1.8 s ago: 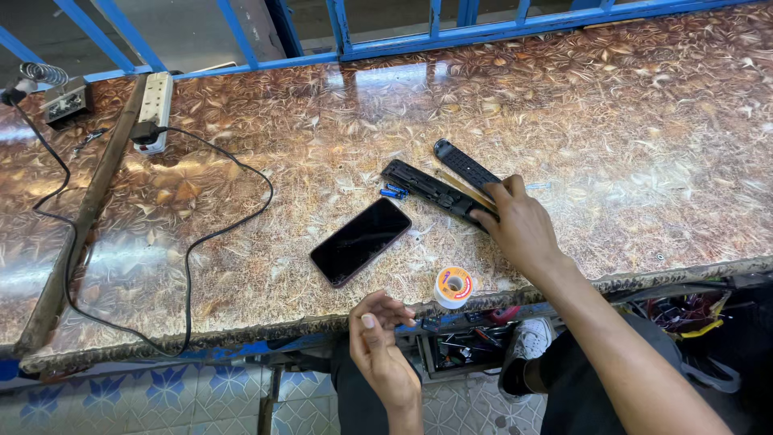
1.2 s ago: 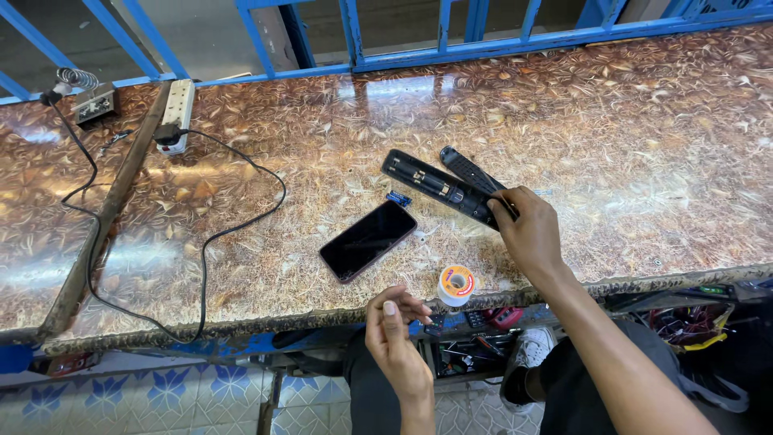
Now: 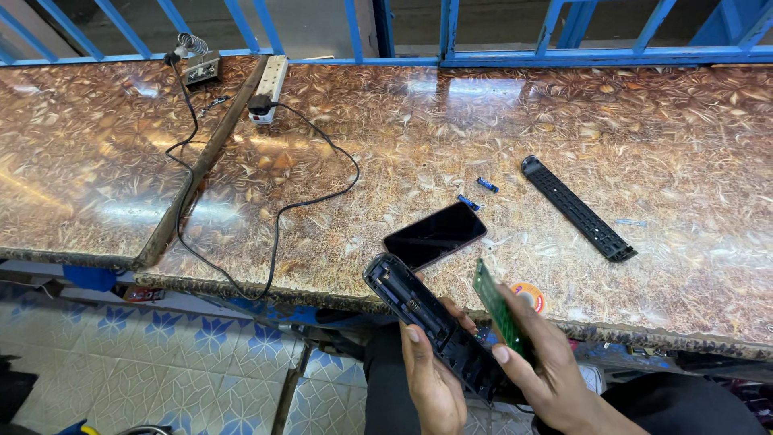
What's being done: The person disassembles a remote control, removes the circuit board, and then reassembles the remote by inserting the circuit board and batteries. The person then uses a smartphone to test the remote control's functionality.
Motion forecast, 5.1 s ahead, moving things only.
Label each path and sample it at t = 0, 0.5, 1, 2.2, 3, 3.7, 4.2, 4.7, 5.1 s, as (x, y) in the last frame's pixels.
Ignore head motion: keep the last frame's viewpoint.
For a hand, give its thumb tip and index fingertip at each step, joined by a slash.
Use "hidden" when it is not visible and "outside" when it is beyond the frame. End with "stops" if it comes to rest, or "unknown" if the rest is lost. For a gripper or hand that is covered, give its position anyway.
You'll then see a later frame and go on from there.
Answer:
black remote back shell with battery compartment: (435, 326) (438, 326) (440, 327) (409, 324) (428, 328) (431, 336) (441, 335) (412, 340) (372, 351)
green and tan circuit board: (498, 309) (484, 309) (493, 319) (518, 109) (489, 161) (499, 305) (475, 308) (455, 334) (410, 336)
left hand: (409, 328)/(420, 285) (416, 327)/(446, 306) (419, 326)/(452, 308) (380, 321)/(395, 280) (399, 317)/(431, 300) (401, 326)/(419, 290) (414, 323)/(450, 312) (445, 320)/(442, 321) (386, 327)/(362, 307)
right hand: (499, 347)/(497, 286) (503, 335)/(470, 326) (508, 325)/(487, 357) (526, 132)/(538, 124) (486, 194)/(500, 173) (509, 313)/(484, 323) (505, 330)/(487, 321) (489, 341)/(469, 334) (496, 383)/(470, 340)

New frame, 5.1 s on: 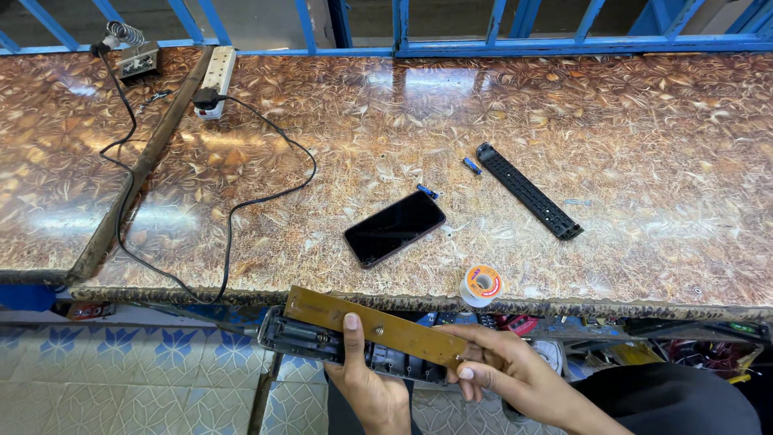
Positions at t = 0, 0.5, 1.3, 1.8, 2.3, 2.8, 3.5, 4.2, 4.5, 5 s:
black remote back shell with battery compartment: (338, 348) (340, 347) (341, 384) (350, 359) (398, 341) (397, 341) (394, 343) stops
green and tan circuit board: (376, 330) (378, 329) (377, 357) (389, 337) (413, 322) (408, 320) (404, 321) (401, 325) stops
left hand: (350, 322)/(326, 305) (350, 321)/(326, 301) (358, 355)/(355, 351) (369, 331)/(378, 328) (383, 326)/(397, 297) (374, 338)/(401, 295) (361, 340)/(396, 291) (364, 342)/(393, 294) stops
right hand: (460, 368)/(434, 328) (465, 374)/(437, 327) (467, 372)/(454, 355) (468, 374)/(450, 346) (483, 352)/(442, 329) (478, 362)/(443, 326) (470, 370)/(440, 327) (460, 372)/(434, 330) (457, 368)/(434, 329) (455, 375)/(426, 338)

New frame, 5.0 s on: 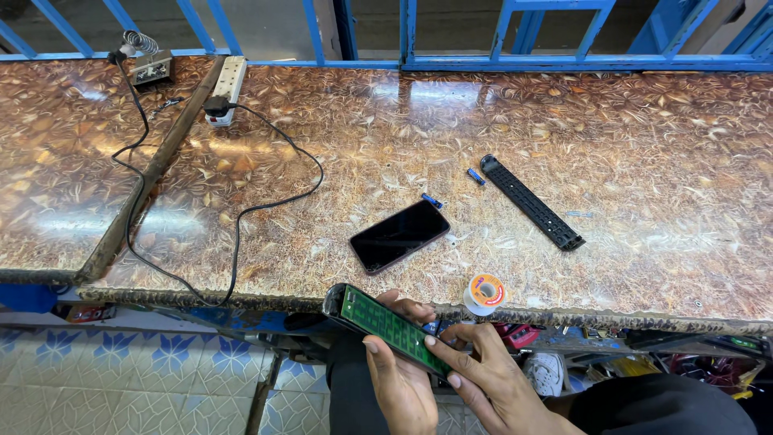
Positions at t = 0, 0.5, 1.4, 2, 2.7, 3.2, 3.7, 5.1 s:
black remote back shell with battery compartment: (393, 349) (387, 371) (506, 315) (505, 347) (481, 338) (472, 324) (520, 337) (530, 343)
black remote front cover with keypad: (531, 203) (531, 203) (531, 203) (531, 203) (532, 197) (634, 212) (646, 357) (607, 341)
green and tan circuit board: (400, 331) (392, 351) (504, 300) (503, 353) (481, 346) (476, 331) (524, 345) (536, 347)
left hand: (366, 342)/(396, 301) (373, 329)/(375, 309) (460, 331)/(471, 299) (520, 339)/(522, 318) (493, 324)/(495, 312) (485, 327)/(486, 305) (532, 340)/(534, 323) (547, 351)/(548, 341)
right hand: (456, 380)/(428, 342) (444, 402)/(445, 334) (575, 265)/(558, 247) (551, 260)/(541, 243) (577, 242)/(571, 234) (673, 229)/(660, 217) (682, 273)/(648, 272) (578, 317)/(563, 299)

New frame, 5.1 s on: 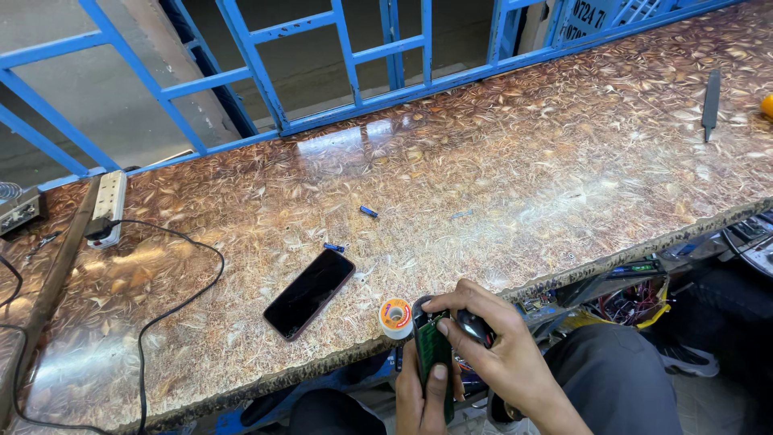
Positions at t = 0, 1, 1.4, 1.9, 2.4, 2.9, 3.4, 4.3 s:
black remote back shell with battery compartment: (429, 356) (425, 356) (434, 356) (403, 351) (395, 354) (392, 350) (394, 347) (406, 351)
black remote front cover with keypad: (476, 332) (485, 360) (485, 352) (452, 349) (444, 350) (425, 347) (422, 345) (433, 354)
green and tan circuit board: (435, 358) (437, 350) (446, 352) (407, 354) (407, 348) (402, 343) (404, 342) hidden
left hand: (440, 359)/(448, 347) (440, 359)/(448, 353) (456, 365)/(459, 347) (442, 365)/(424, 339) (417, 361)/(429, 339) (402, 368)/(415, 346) (406, 367)/(418, 343) (413, 372)/(420, 334)
right hand: (439, 323)/(426, 311) (495, 290)/(468, 279) (515, 263)/(484, 269) (473, 295)/(433, 290) (455, 336)/(438, 296) (434, 353)/(419, 309) (433, 358)/(415, 309) (446, 364)/(425, 322)

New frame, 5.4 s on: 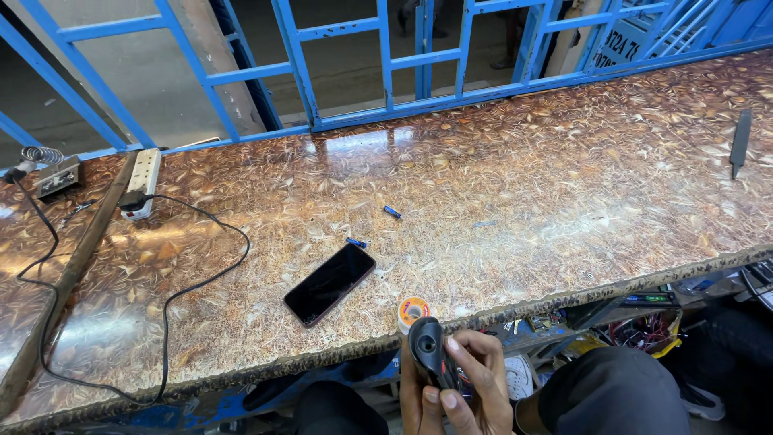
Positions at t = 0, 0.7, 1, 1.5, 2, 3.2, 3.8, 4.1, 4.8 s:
black remote back shell with battery compartment: (423, 356) (425, 389) (429, 389) (438, 372) (453, 361) (434, 347) (443, 351) (444, 337) (446, 346)
black remote front cover with keypad: (446, 369) (448, 393) (447, 393) (486, 387) (506, 370) (489, 348) (484, 330) (498, 322) (512, 355)
green and tan circuit board: hidden hidden hidden hidden hidden (446, 353) (452, 359) (452, 367) (478, 378)
left hand: (431, 381)/(414, 337) (430, 395)/(444, 353) (432, 395)/(443, 352) (437, 384)/(452, 345) (444, 383)/(467, 343) (430, 358)/(448, 334) (438, 344)/(452, 318) stops
right hand: (451, 392)/(449, 342) (452, 422)/(453, 371) (455, 412)/(460, 373) (516, 391)/(465, 343) (471, 360)/(463, 342) (481, 358)/(474, 301) (467, 326)/(464, 305) (473, 320)/(472, 316) (491, 312)/(493, 302)

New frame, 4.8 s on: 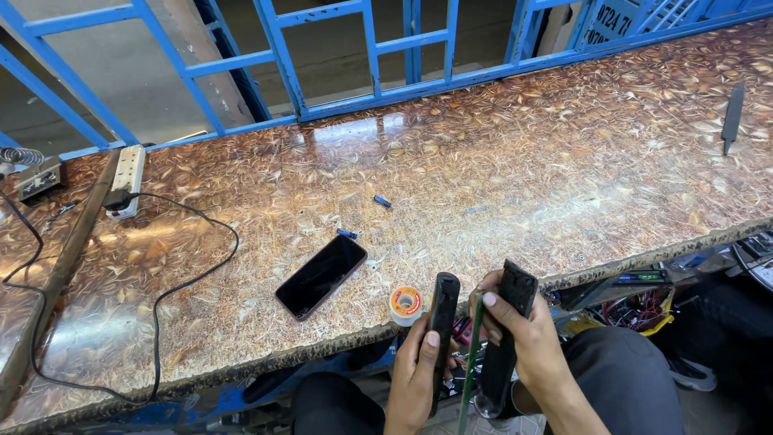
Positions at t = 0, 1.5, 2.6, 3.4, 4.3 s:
black remote back shell with battery compartment: (440, 332) (453, 269) stops
black remote front cover with keypad: (505, 338) (536, 324) (363, 328) (393, 334) (397, 335)
green and tan circuit board: (471, 362) (528, 362) (403, 336) (409, 326) (410, 327)
left hand: (435, 330)/(447, 308) (516, 347)/(533, 376) (393, 334)/(386, 315) (393, 349)/(417, 313) (395, 348)/(425, 322)
right hand: (483, 298)/(485, 287) (543, 291)/(520, 282) (443, 353)/(426, 330) (425, 368)/(431, 316) (428, 369)/(432, 320)

